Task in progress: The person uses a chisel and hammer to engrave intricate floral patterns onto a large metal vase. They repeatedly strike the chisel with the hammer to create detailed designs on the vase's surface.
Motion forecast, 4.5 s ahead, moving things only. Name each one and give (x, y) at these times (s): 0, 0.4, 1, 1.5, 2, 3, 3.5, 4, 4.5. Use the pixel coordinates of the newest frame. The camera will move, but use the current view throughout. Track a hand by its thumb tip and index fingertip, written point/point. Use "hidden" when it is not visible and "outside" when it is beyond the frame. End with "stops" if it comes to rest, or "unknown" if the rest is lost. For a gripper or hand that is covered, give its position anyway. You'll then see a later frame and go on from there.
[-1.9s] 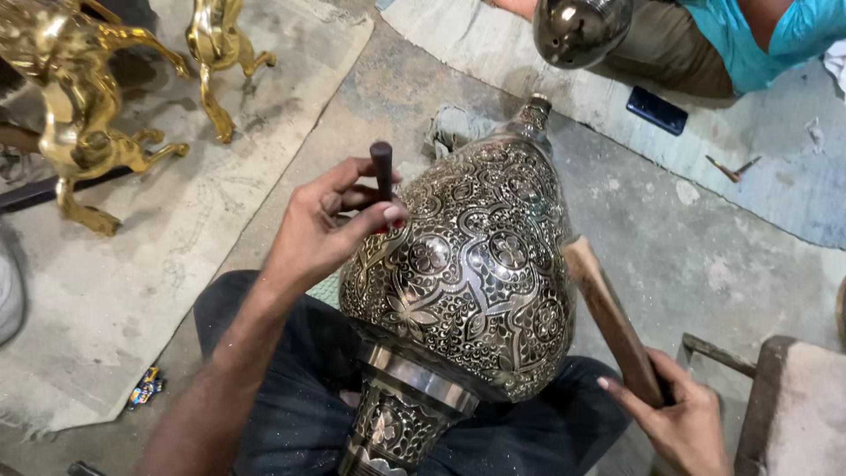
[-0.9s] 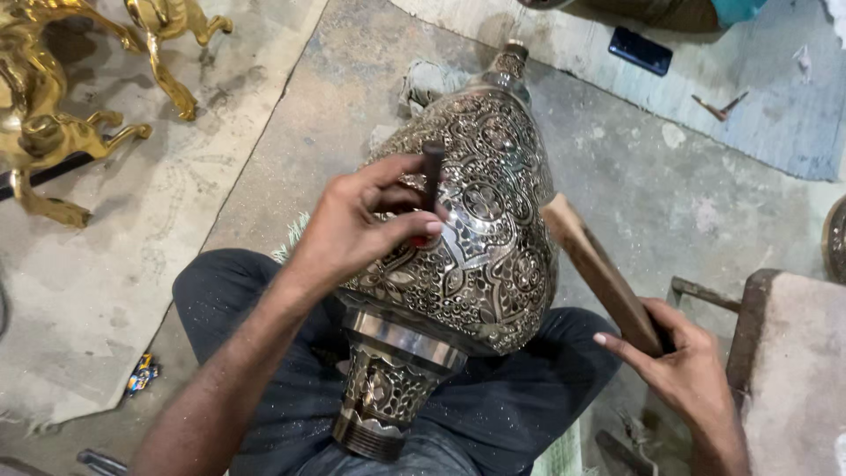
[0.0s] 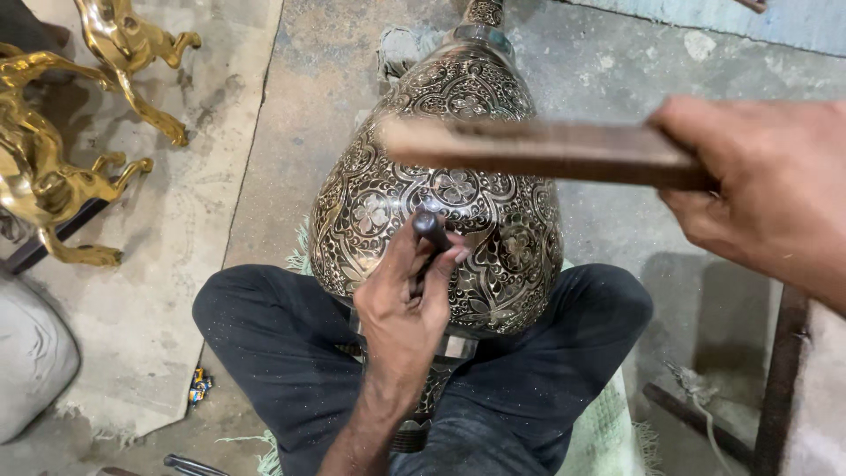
dark metal chisel: (432, 234) (428, 245) (443, 245) (441, 253) (442, 252) (436, 263) (448, 254) (444, 261) hidden
flat wooden hammer stick: (582, 153) (545, 187) (515, 182) (539, 206) (525, 204) (549, 213) (552, 193) (537, 217) (532, 230)
left hand: (448, 250)/(435, 213) (447, 256)/(438, 247) (449, 259)/(443, 225) (439, 266)/(437, 238) (441, 268)/(447, 252) (458, 269)/(445, 246) (462, 265)/(452, 235) (447, 273)/(443, 255) (446, 275)/(452, 253)
right hand: (667, 168)/(673, 159) (648, 187)/(640, 166) (614, 181)/(602, 165) (615, 186)/(609, 168) (622, 187)/(619, 179) (623, 198)/(622, 183) (621, 182)/(615, 171) (596, 185)/(604, 183) (585, 216)/(596, 208)

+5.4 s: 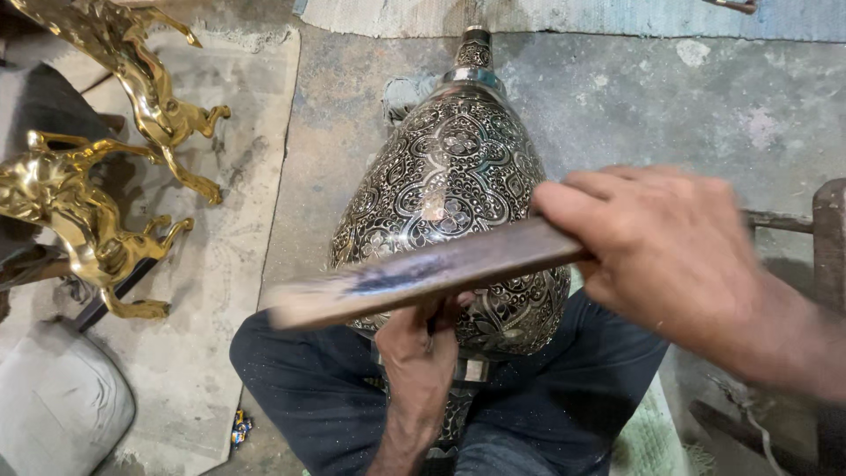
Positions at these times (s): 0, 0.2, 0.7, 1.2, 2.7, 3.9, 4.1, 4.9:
flat wooden hammer stick: (502, 253) (517, 245) (487, 198) (542, 224) (484, 275) (507, 251) (513, 254) (532, 252)
left hand: (442, 298)/(448, 288) (443, 296)/(448, 285) (433, 294)/(447, 267) (453, 297)/(446, 277) (436, 307)/(441, 292) (446, 300)/(447, 282) (449, 301)/(446, 282) (448, 302)/(450, 277)
right hand: (572, 224)/(568, 220) (585, 216)/(580, 215) (578, 233)/(572, 214) (596, 213)/(597, 205) (546, 235)/(545, 225) (579, 229)/(581, 224) (571, 231)/(576, 228) (568, 214)/(581, 225)

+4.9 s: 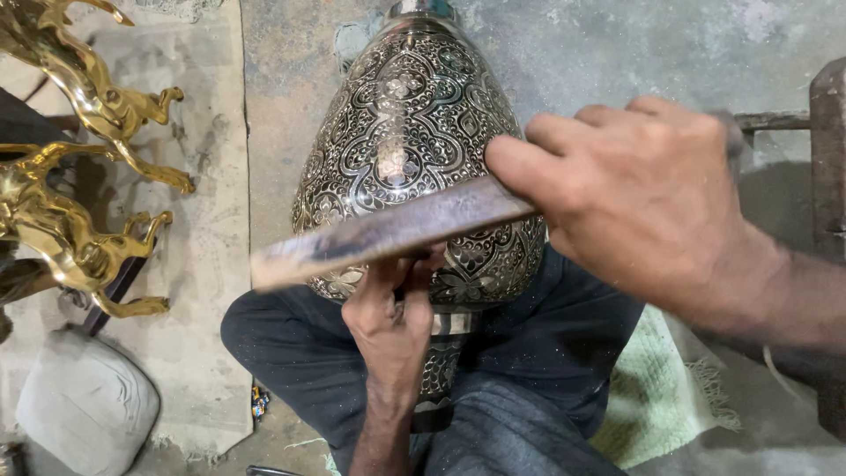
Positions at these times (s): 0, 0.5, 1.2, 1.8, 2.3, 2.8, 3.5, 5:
flat wooden hammer stick: (489, 201) (499, 205) (473, 222) (496, 219) (482, 222) (501, 215) (523, 193) (443, 279)
left hand: (419, 267)/(416, 240) (417, 266)/(398, 247) (412, 271)/(399, 264) (412, 273)/(407, 271) (410, 268)/(410, 266) (413, 260)/(394, 248) (417, 253)/(395, 236) (415, 261)/(407, 252)
right hand: (524, 151)/(539, 162) (544, 156)/(554, 164) (521, 195)/(536, 184) (506, 175)/(531, 171) (529, 181)/(549, 181) (547, 185)/(565, 178) (583, 191)/(592, 184) (506, 243)/(528, 223)

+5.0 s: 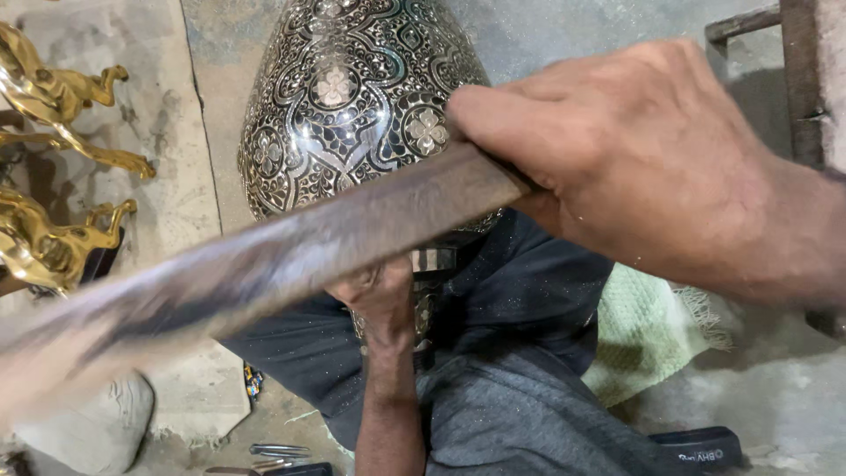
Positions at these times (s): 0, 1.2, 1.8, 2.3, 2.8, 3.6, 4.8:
dark metal chisel: hidden hidden (363, 214) hidden hidden (484, 184) (484, 200)
flat wooden hammer stick: (390, 216) (424, 208) (476, 104) (450, 183) (417, 213) (543, 199) (584, 227)
left hand: (385, 220)/(374, 210) (380, 224)/(375, 240) (383, 212)/(367, 191) (390, 214)/(373, 203) (376, 207)/(368, 204) (448, 187)/(489, 173) (467, 207)/(503, 191)
right hand: (453, 165)/(474, 139) (519, 160)/(541, 146) (574, 108)/(575, 87) (539, 150)/(544, 140) (500, 177)/(522, 151) (547, 272)/(564, 239) (581, 270)/(600, 250)

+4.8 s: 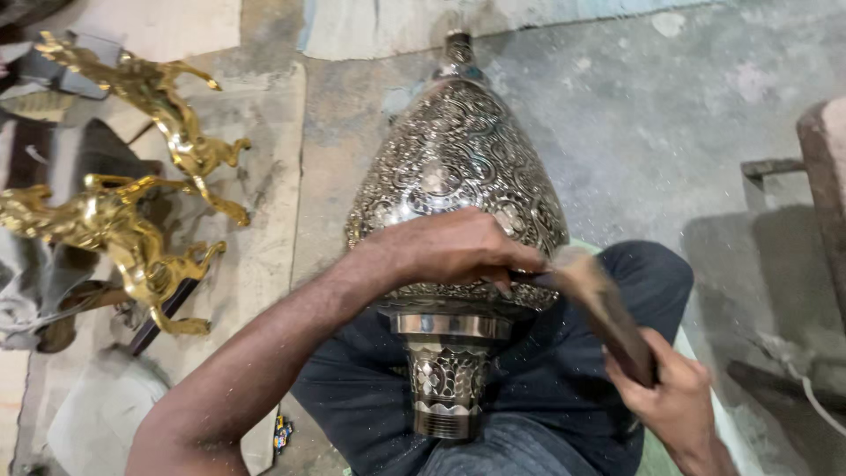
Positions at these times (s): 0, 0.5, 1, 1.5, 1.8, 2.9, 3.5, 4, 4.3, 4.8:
dark metal chisel: (531, 279) (472, 181) (445, 197) (473, 210) (474, 210) (469, 238) (476, 244) (244, 311) (238, 365) (241, 352)
flat wooden hammer stick: (612, 324) (598, 311) (590, 292) (611, 238) (606, 188) (568, 171) (578, 209) (601, 180) (735, 208) (680, 176)
left hand: (517, 282)/(548, 274) (461, 210)/(492, 176) (448, 233)/(442, 178) (467, 234)/(470, 194) (469, 239)/(473, 201) (471, 251)/(467, 235) (479, 258)/(470, 223) (277, 312)/(251, 308) (253, 365)/(247, 365) (261, 355)/(250, 352)
right hand: (607, 364)/(626, 348) (594, 359)/(606, 331) (604, 338)/(610, 320) (669, 280)/(667, 259) (657, 236)/(648, 201) (625, 194)/(630, 172) (639, 203)/(651, 197) (643, 216)/(645, 200) (641, 252)/(657, 250) (633, 247)/(645, 239)

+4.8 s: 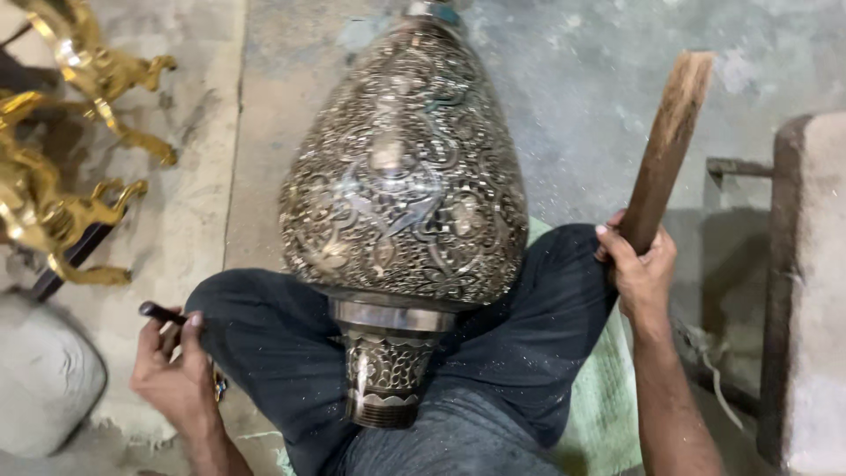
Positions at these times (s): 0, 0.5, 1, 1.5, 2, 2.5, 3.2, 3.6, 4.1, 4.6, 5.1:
dark metal chisel: (169, 316) (175, 324) (180, 318) (297, 232) (453, 207) (456, 215) (450, 225) (450, 229) (455, 215) (463, 215) (474, 208)
flat wooden hammer stick: (665, 159) (673, 146) (683, 157) (635, 185) (591, 202) (576, 186) (549, 175) (549, 186) (560, 172) (589, 176) (568, 179)
left hand: (194, 320)/(180, 315) (194, 324)/(175, 314) (198, 319)/(181, 311) (320, 249)/(297, 211) (450, 232)/(445, 186) (452, 232)/(446, 192) (439, 235)/(451, 221) (434, 239)/(452, 217) (450, 231)/(457, 200) (456, 235)/(460, 198) (458, 232)/(468, 192)
right hand: (604, 229)/(616, 221) (615, 217)/(625, 209) (630, 227)/(641, 220) (631, 252)/(639, 231) (651, 240)/(656, 222) (643, 204)/(658, 192) (635, 199)/(631, 176) (624, 187)/(614, 161) (629, 203)/(632, 180) (629, 192)/(629, 168) (636, 205)/(627, 187)

